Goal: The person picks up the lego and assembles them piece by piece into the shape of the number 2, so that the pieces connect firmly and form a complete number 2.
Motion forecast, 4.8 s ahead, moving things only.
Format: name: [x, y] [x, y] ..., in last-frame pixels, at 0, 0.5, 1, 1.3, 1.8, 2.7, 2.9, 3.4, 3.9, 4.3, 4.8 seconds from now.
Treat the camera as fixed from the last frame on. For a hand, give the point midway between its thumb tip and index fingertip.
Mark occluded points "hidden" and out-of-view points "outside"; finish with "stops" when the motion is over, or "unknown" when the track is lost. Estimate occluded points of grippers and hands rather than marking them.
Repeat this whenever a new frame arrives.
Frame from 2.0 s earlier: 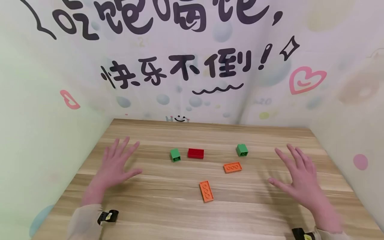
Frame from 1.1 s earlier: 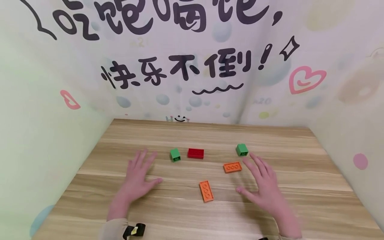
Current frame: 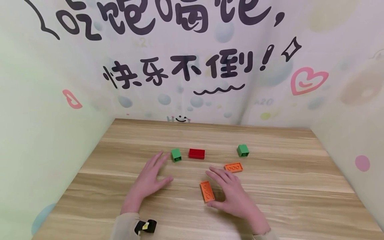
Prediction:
green square lego brick: [176, 155] [176, 155] [176, 155] [176, 155] [178, 157] [177, 163] stops
left hand: [171, 165] [173, 160] [176, 155] [178, 156] [178, 156] [178, 163] stops
right hand: [205, 187] [203, 191] [203, 194] [203, 194] [204, 197] [205, 195] [208, 194] [206, 195] [208, 194] [209, 190] [211, 187]

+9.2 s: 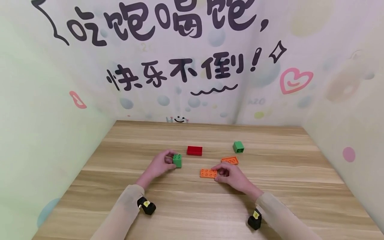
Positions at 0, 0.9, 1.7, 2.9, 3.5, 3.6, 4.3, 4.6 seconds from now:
green square lego brick: [178, 161] [178, 163] [179, 162] [180, 162] [185, 161] [186, 161] [190, 162] [192, 162]
left hand: [176, 160] [176, 161] [176, 160] [178, 162] [183, 160] [184, 160] [188, 160] [190, 161]

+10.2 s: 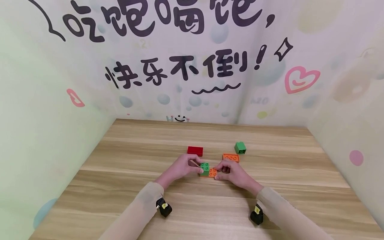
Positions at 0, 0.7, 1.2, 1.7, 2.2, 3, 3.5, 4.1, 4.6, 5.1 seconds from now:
left hand: [204, 168] [204, 167] [204, 167] [204, 166] [204, 166] [204, 167] [201, 154] [201, 148] [198, 151] [196, 153]

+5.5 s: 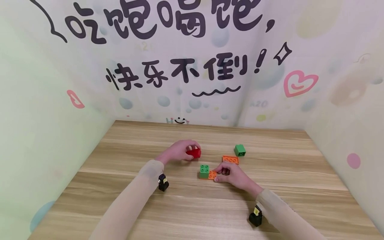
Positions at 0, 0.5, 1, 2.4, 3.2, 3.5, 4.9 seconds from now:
red lego brick: [194, 153] [194, 152] [193, 153] [198, 154] [203, 157] [205, 160] [209, 166]
left hand: [196, 153] [196, 151] [195, 152] [195, 151] [197, 157] [200, 158] [204, 167]

